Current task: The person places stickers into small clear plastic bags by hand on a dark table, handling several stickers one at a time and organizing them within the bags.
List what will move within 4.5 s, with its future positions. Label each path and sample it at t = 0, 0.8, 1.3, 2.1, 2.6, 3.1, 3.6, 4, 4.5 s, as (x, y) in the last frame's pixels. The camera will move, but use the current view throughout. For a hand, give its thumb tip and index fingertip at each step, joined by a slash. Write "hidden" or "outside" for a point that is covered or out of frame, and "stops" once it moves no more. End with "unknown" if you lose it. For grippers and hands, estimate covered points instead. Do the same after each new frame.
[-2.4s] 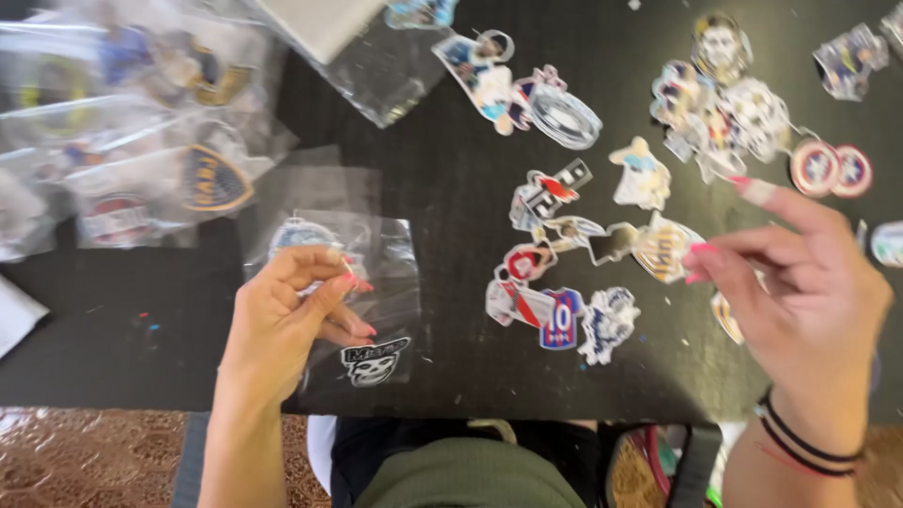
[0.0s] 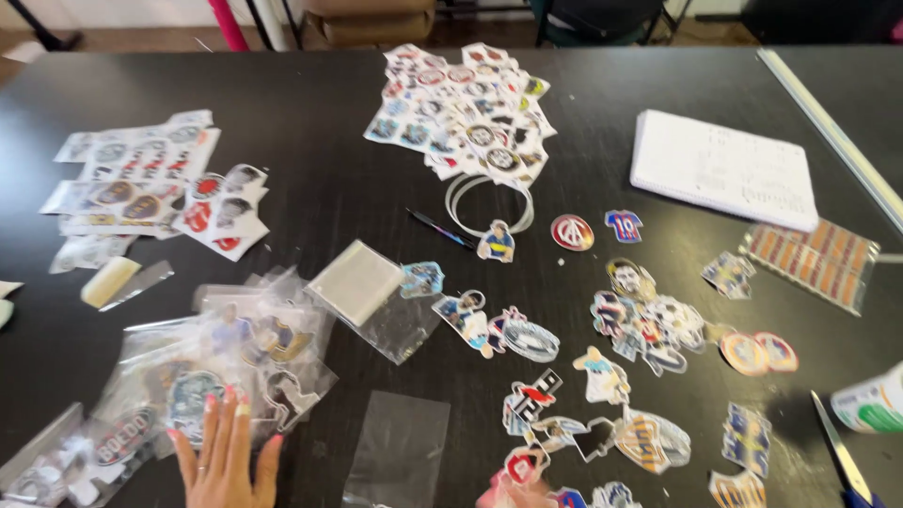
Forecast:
soccer ball stickers: (679, 322) (671, 321) (695, 327) (569, 398) (559, 411) (556, 412) (552, 412) stops
pack of clear plastic bags: (372, 296) (372, 296) (372, 296) (372, 296) (366, 296) (358, 279) (352, 290) (354, 277) (352, 277)
left hand: (281, 436)/(243, 406) outside/(376, 451) (438, 489)/(433, 447) (507, 446)/(493, 425) (401, 335)/(394, 313) (377, 304)/(375, 303) (378, 309)/(366, 302) (380, 310)/(316, 274) (364, 298)/(327, 257)
right hand: (470, 490)/(469, 451) (659, 341)/(686, 275) (694, 310)/(711, 283) (574, 382)/(586, 359) (562, 399)/(576, 363) (391, 298)/(394, 319) (378, 322)/(377, 311) (351, 284)/(352, 277) (356, 218)/(343, 178)

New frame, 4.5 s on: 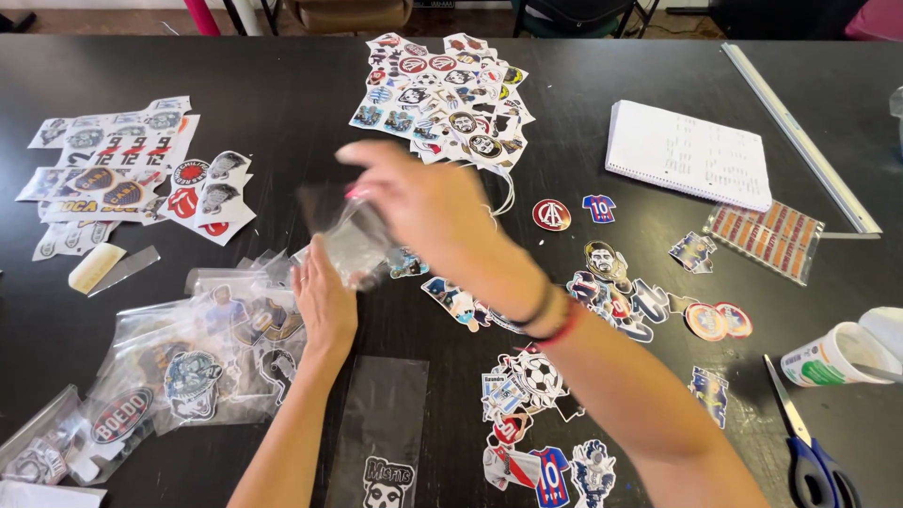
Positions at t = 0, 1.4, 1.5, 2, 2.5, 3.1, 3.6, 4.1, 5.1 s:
pack of clear plastic bags: (346, 254) (366, 292) stops
small clear plastic bag: (346, 219) (496, 493) outside outside (466, 470) outside outside outside (484, 467)
left hand: (356, 277)/(320, 238) (492, 470)/(478, 444) (499, 481)/(480, 468) (511, 502)/(495, 476) (395, 443)/(374, 442) outside/(424, 479) outside outside/(460, 492) (499, 411)/(486, 387)
right hand: (356, 191)/(345, 154) (513, 471)/(514, 434) (521, 489)/(525, 453) outside/(540, 483) outside/(509, 467) (606, 466)/(621, 448) outside outside/(505, 477) (524, 403)/(530, 329)

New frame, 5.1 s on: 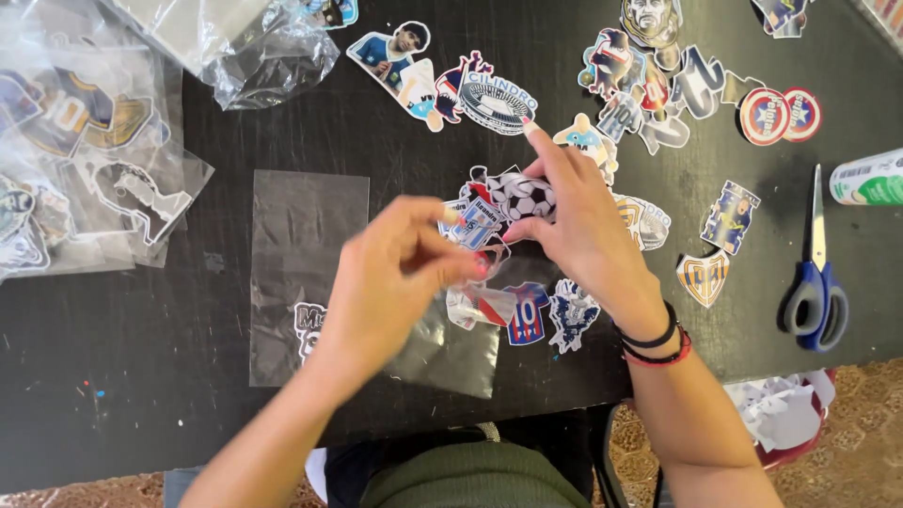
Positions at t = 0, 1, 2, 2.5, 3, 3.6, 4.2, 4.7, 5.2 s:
soccer ball stickers: (528, 200) (540, 235) (514, 333) (477, 419) hidden hidden (422, 393) (331, 352) (296, 340)
small clear plastic bag: (451, 332) (475, 310) (497, 354) (485, 420) (487, 439) (510, 389) (458, 295) (339, 273) (298, 280)
left hand: (475, 260)/(457, 226) (484, 288)/(461, 243) (512, 347)/(476, 302) (496, 455)/(475, 343) (474, 458)/(472, 346) (446, 454)/(451, 384) (419, 392)/(416, 333) (300, 340)/(254, 323) (385, 314)/(346, 278)
right hand: (506, 234)/(525, 130) (520, 246)/(559, 175) (520, 327)/(558, 271) (560, 436)/(523, 392) (506, 456)/(457, 396) (509, 384)/(456, 355) (455, 243)/(452, 188) (333, 194)/(330, 150) (492, 219)/(490, 139)

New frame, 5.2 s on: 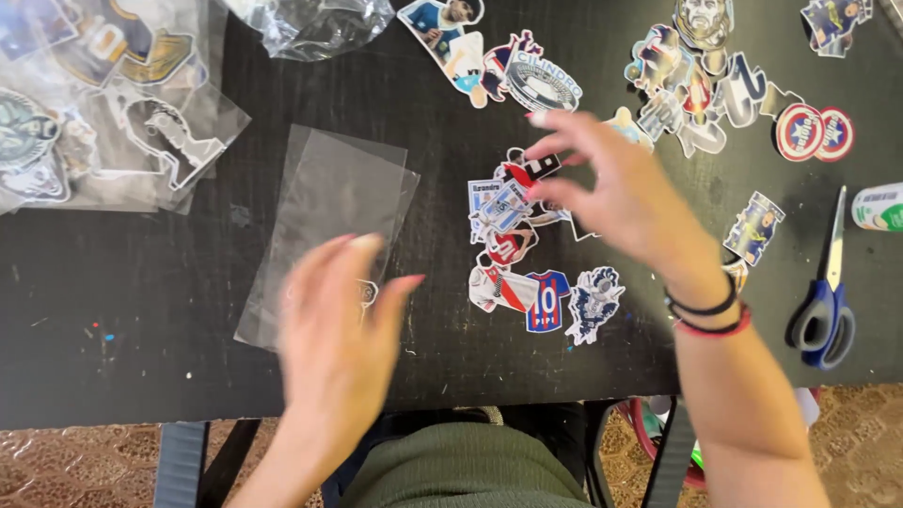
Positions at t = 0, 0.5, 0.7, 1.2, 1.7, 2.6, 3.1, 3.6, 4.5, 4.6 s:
blue-white striped Lisandro jersey stickers: (497, 206) (503, 209) (505, 213) (473, 196) (471, 205) (418, 175) (420, 166) (407, 167) (470, 219) (475, 213)
pack of clear plastic bags: (308, 24) (308, 24) (308, 24) (308, 24) (308, 24) outside outside outside stops
left hand: (411, 283)/(376, 241) (511, 259)/(488, 152) (489, 255)/(497, 158) (457, 184)/(451, 183) (477, 219)/(453, 127) (416, 167)/(398, 153) (416, 165)/(393, 140) (399, 165)/(379, 136) (498, 228)/(491, 204) (506, 240)/(484, 189)
right hand: (528, 198)/(535, 117) (506, 228)/(514, 128) (510, 222)/(514, 135) (600, 209)/(520, 163) (466, 184)/(487, 96) outside unknown

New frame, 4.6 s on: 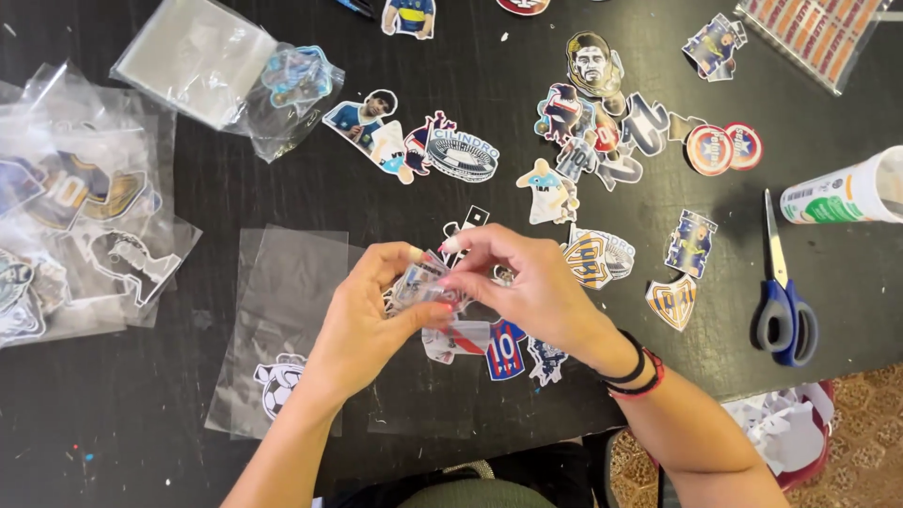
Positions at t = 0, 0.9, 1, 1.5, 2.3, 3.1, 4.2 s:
blue-white striped Lisandro jersey stickers: (418, 285) (251, 228) (294, 234) (346, 244) (340, 243) (341, 247) (387, 292)
small clear plastic bag: (426, 360) (363, 203) (407, 201) (447, 199) (445, 241) (460, 238) (448, 328)
left hand: (449, 306)/(425, 261) (275, 235)/(238, 236) (317, 242)/(270, 233) (366, 255)/(332, 239) (355, 256)/(324, 241) (355, 257)/(319, 252) (410, 305)/(373, 250)
right hand: (446, 286)/(447, 250) (483, 259)/(482, 221) (518, 206)/(531, 181) (538, 179)/(554, 148) (540, 188)/(560, 148) (559, 170)/(582, 140) (450, 300)/(452, 260)

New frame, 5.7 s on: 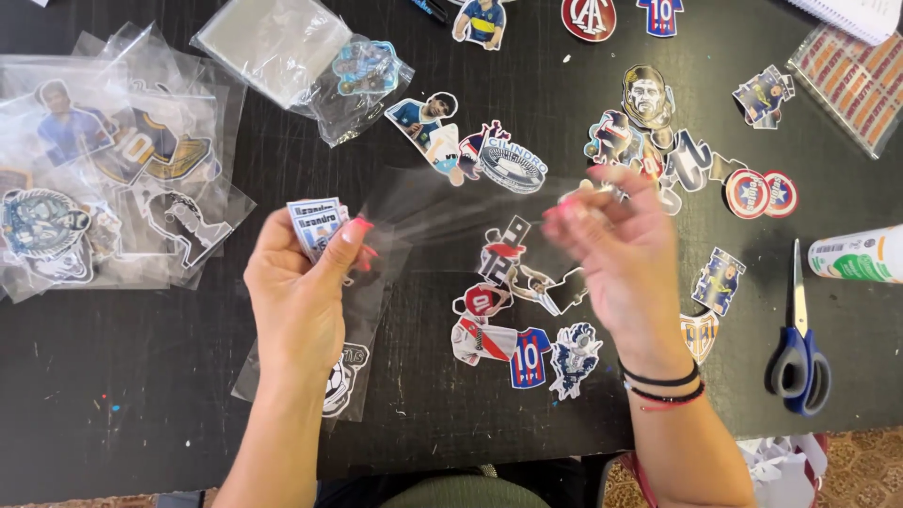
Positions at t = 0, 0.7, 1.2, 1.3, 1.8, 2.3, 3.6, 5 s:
blue-white striped Lisandro jersey stickers: (320, 229) (451, 280) (441, 273) (439, 277) (445, 267) (444, 275) (435, 267) (424, 257)
small clear plastic bag: (459, 226) (512, 322) (493, 319) (489, 322) (482, 319) (475, 330) (456, 328) (464, 317)
left hand: (346, 225)/(323, 210) (500, 297)/(485, 285) (484, 284)/(467, 279) (486, 288)/(463, 281) (490, 281)/(470, 275) (495, 303)/(471, 286) (486, 303)/(462, 277) (481, 285)/(452, 268)
right hand: (572, 216)/(592, 177) (530, 291)/(541, 236) (510, 286)/(510, 248) (504, 288)/(507, 251) (502, 299)/(505, 246) (494, 282)/(495, 274) (475, 320)/(484, 264) (503, 282)/(505, 240)

